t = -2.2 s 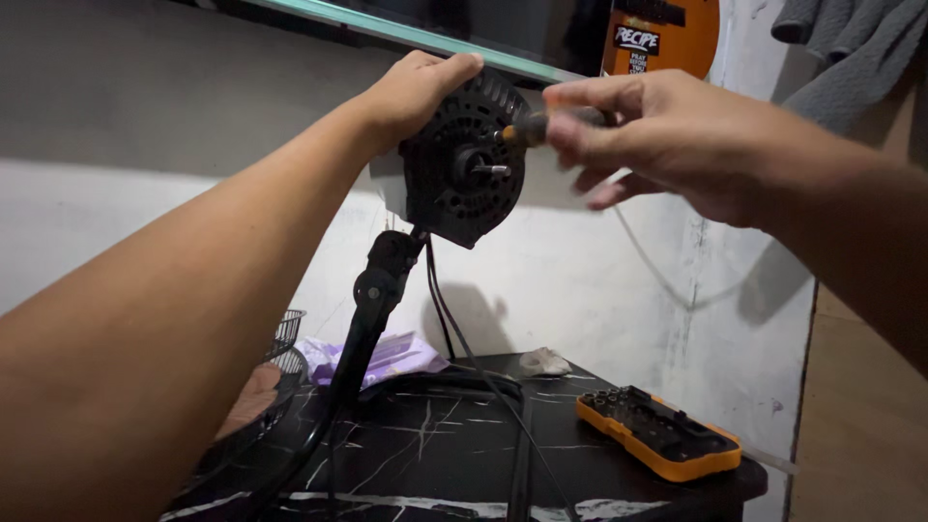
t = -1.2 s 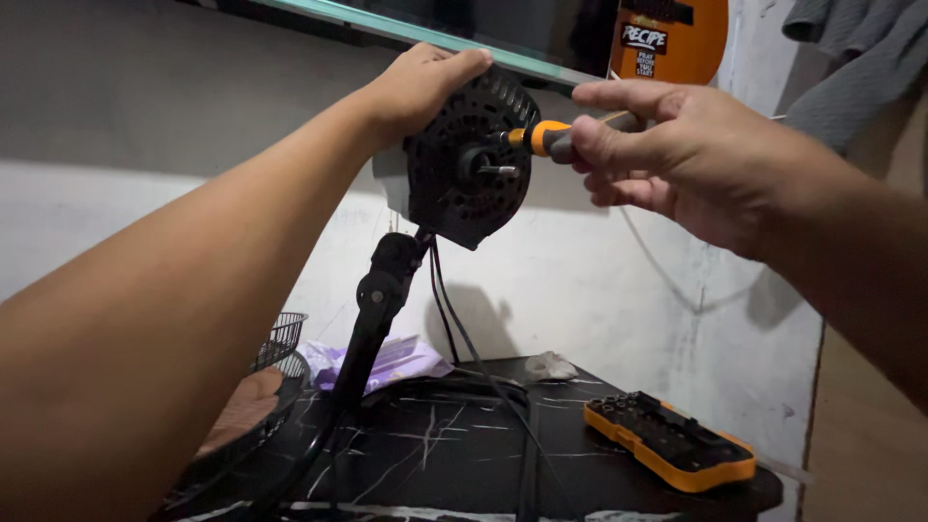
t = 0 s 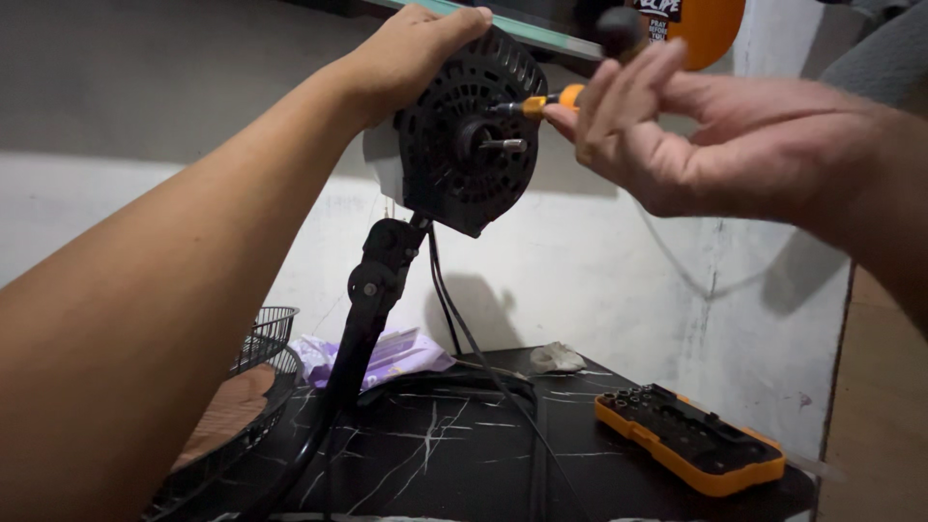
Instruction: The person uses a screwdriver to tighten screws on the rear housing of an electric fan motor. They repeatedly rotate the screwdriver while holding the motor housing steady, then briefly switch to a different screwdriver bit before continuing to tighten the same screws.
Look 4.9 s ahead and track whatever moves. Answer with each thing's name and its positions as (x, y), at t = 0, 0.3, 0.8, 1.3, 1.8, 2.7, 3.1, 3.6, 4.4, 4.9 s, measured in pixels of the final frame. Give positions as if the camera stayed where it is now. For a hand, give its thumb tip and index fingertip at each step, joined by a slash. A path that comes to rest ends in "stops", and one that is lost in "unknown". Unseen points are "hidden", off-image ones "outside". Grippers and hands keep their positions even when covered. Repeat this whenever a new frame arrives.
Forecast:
orange and black T-handle screwdriver: (577, 97) (575, 130) (569, 108) (581, 121) (582, 125) (573, 107) (565, 95) (559, 81) (557, 75) (572, 72)
left hand: (483, 18)/(485, 63) (483, 19)/(487, 64) (484, 19)/(485, 65) (485, 17)/(490, 43) (484, 15)/(485, 53) (479, 18)/(482, 62) (472, 14)/(476, 63) (473, 18)/(478, 60) (475, 28)/(484, 64) (474, 26)/(477, 72)
right hand: (654, 81)/(584, 122) (591, 107)/(593, 151) (573, 116)/(599, 132) (600, 122)/(608, 147) (606, 130)/(618, 161) (591, 113)/(601, 110) (573, 97)/(624, 120) (579, 64)/(616, 100) (597, 40)/(581, 90) outside/(608, 10)

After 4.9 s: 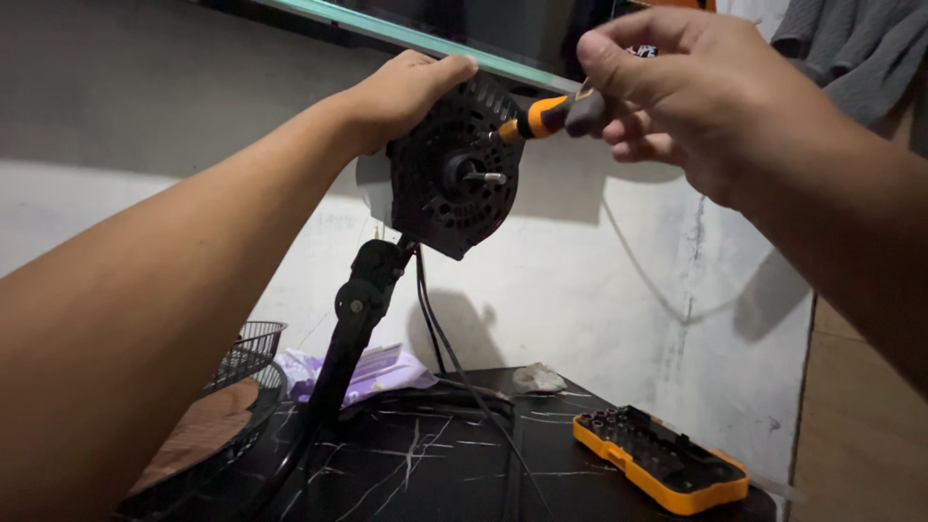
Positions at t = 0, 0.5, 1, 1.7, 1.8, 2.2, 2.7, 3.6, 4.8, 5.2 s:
orange and black T-handle screwdriver: (558, 115) (557, 116) (547, 125) (561, 127) (565, 132) (555, 127) (550, 117) (572, 122) (573, 133) (568, 134)
black electric fan motor on stand: (450, 165) (451, 167) (450, 170) (451, 172) (450, 172) (445, 168) (445, 164) (409, 178) (409, 178) (460, 162)
left hand: (470, 67)/(472, 107) (473, 69)/(471, 109) (473, 69)/(472, 111) (474, 71)/(469, 114) (472, 74)/(469, 117) (470, 71)/(469, 113) (469, 65)/(464, 105) (556, 81)/(466, 80) (481, 41)/(477, 69) (487, 97)/(482, 109)
right hand: (592, 53)/(592, 62) (592, 108)/(601, 142) (577, 71)/(565, 95) (583, 81)/(597, 164) (591, 118)/(609, 149) (576, 143)/(562, 109) (572, 60)/(570, 80) (603, 77)/(581, 90) (593, 109)/(586, 73) (606, 97)/(592, 101)

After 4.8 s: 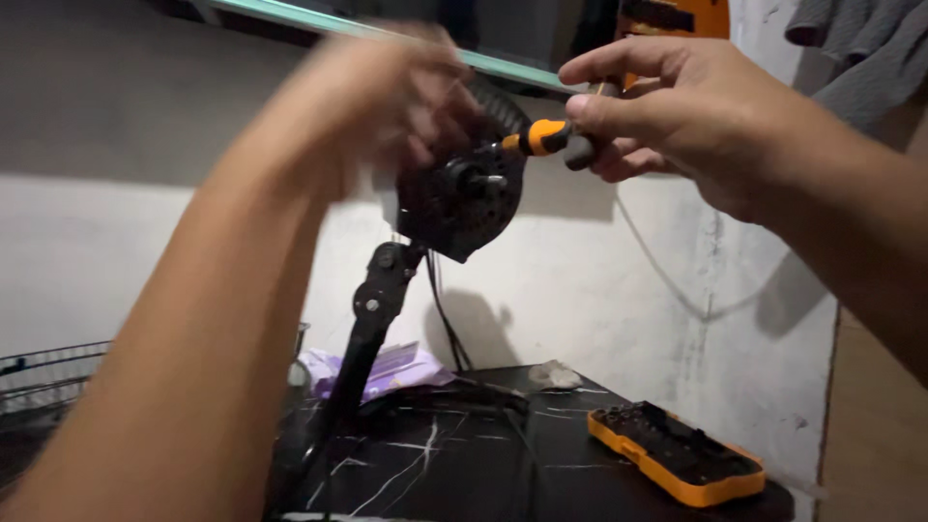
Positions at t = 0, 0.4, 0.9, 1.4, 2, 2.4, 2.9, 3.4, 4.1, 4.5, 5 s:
orange and black T-handle screwdriver: (558, 138) (553, 139) (549, 147) (552, 156) (561, 157) (542, 155) (541, 157) (537, 140) (536, 153) (539, 156) (526, 150)
left hand: (465, 54)/(465, 79) (477, 105)/(474, 117) (475, 111)/(473, 115) (468, 105)/(465, 112) (454, 88)/(456, 123) (440, 87)/(452, 117) (451, 87)/(455, 112) (448, 85)/(451, 112) (449, 84)/(445, 110) stops
right hand: (575, 115)/(570, 79) (587, 103)/(576, 106) (590, 133)/(575, 122) (600, 155)/(586, 136) (607, 151)/(598, 131) (589, 151)/(577, 135) (580, 155)/(571, 137) (580, 120)/(593, 172) (586, 107)/(567, 141) (588, 113)/(566, 143) (561, 164)/(552, 155)

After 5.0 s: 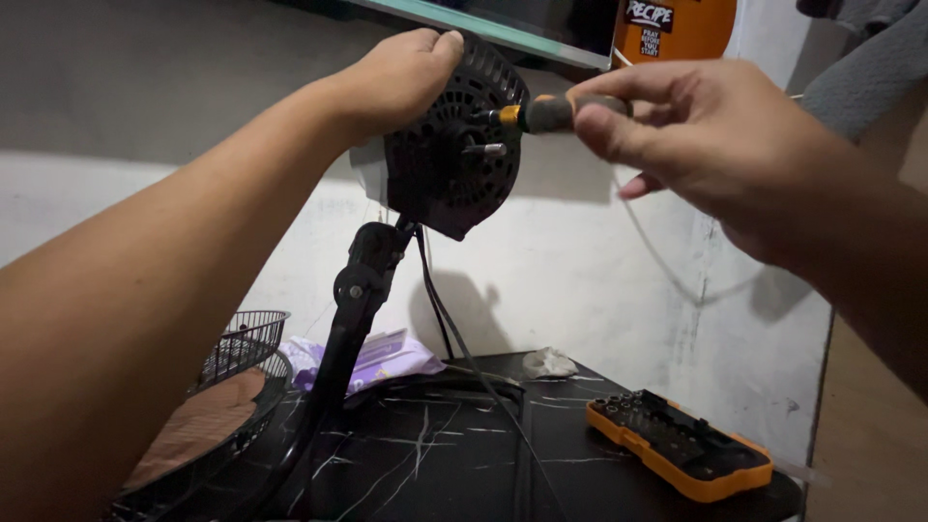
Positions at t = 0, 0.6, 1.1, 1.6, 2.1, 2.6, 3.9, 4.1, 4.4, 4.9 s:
orange and black T-handle screwdriver: (547, 115) (561, 106) (560, 88) (560, 113) (550, 92) (560, 109) (555, 113) (555, 117) (557, 124) (566, 109)
black electric fan motor on stand: (447, 139) (446, 141) (444, 143) (444, 142) (444, 143) (447, 141) (447, 142) (426, 144) (418, 145) (417, 141)
left hand: (455, 34)/(448, 71) (451, 39)/(440, 74) (452, 38)/(443, 75) (451, 41)/(441, 77) (454, 41)/(445, 78) (455, 38)/(443, 74) (353, 124)/(407, 183) (348, 112)/(413, 178) (361, 117)/(396, 185) (356, 117)/(404, 182)
right hand: (588, 129)/(574, 121) (601, 37)/(571, 68) (590, 80)/(601, 122) (613, 58)/(588, 128) (588, 51)/(574, 109) (609, 49)/(609, 95) (555, 131)/(568, 130) (550, 121)/(572, 138) (558, 132)/(565, 139) (591, 85)/(590, 105)

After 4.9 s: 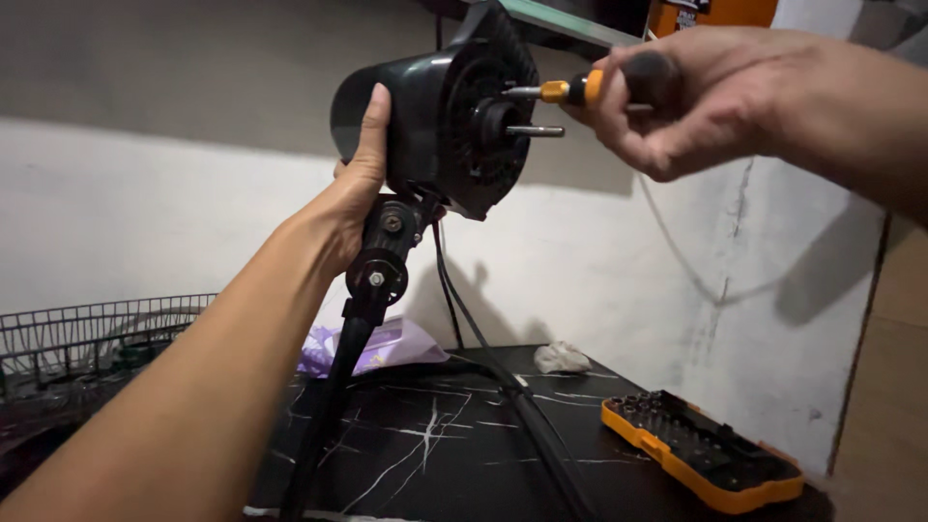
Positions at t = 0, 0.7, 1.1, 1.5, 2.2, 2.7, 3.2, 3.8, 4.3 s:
orange and black T-handle screwdriver: (597, 87) (604, 102) (607, 100) (606, 103) (602, 101) (593, 98) (587, 99) stops
black electric fan motor on stand: (438, 116) (454, 116) (468, 110) (469, 111) (467, 109) (462, 108) stops
left hand: (377, 86)/(420, 161) (425, 26)/(357, 16) (495, 30)/(493, 44) (494, 29)/(492, 46) (491, 27)/(489, 43) (486, 31)/(480, 44) (484, 32)/(480, 48) (473, 21)/(462, 50) (477, 21)/(460, 37)
right hand: (626, 62)/(624, 84) (610, 69)/(611, 104) (601, 66)/(608, 95) (594, 75)/(602, 102) (593, 81)/(590, 91) (593, 70)/(592, 96) (590, 68)/(585, 101) (584, 87)/(565, 101) (619, 27)/(612, 81)

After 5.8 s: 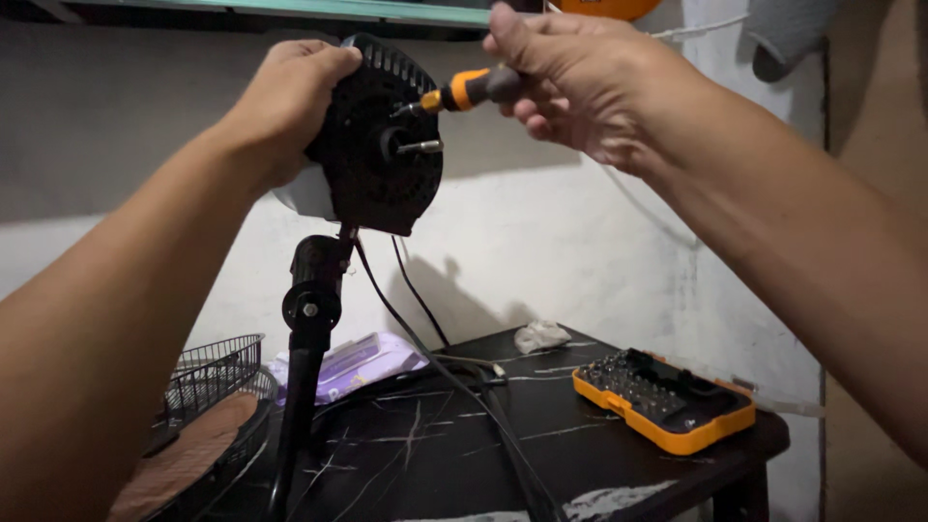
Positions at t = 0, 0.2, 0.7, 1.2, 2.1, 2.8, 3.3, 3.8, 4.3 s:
orange and black T-handle screwdriver: (474, 88) (465, 71) (486, 83) (478, 88) (475, 94) (475, 122) (481, 124) (480, 124) (487, 125)
right hand: (495, 16)/(496, 52) (488, 25)/(495, 55) (520, 79)/(512, 70) (501, 67)/(522, 117) (501, 49)/(515, 102) (500, 95)/(499, 121) (516, 85)/(503, 152) (498, 107)/(501, 133) (511, 101)/(520, 129)

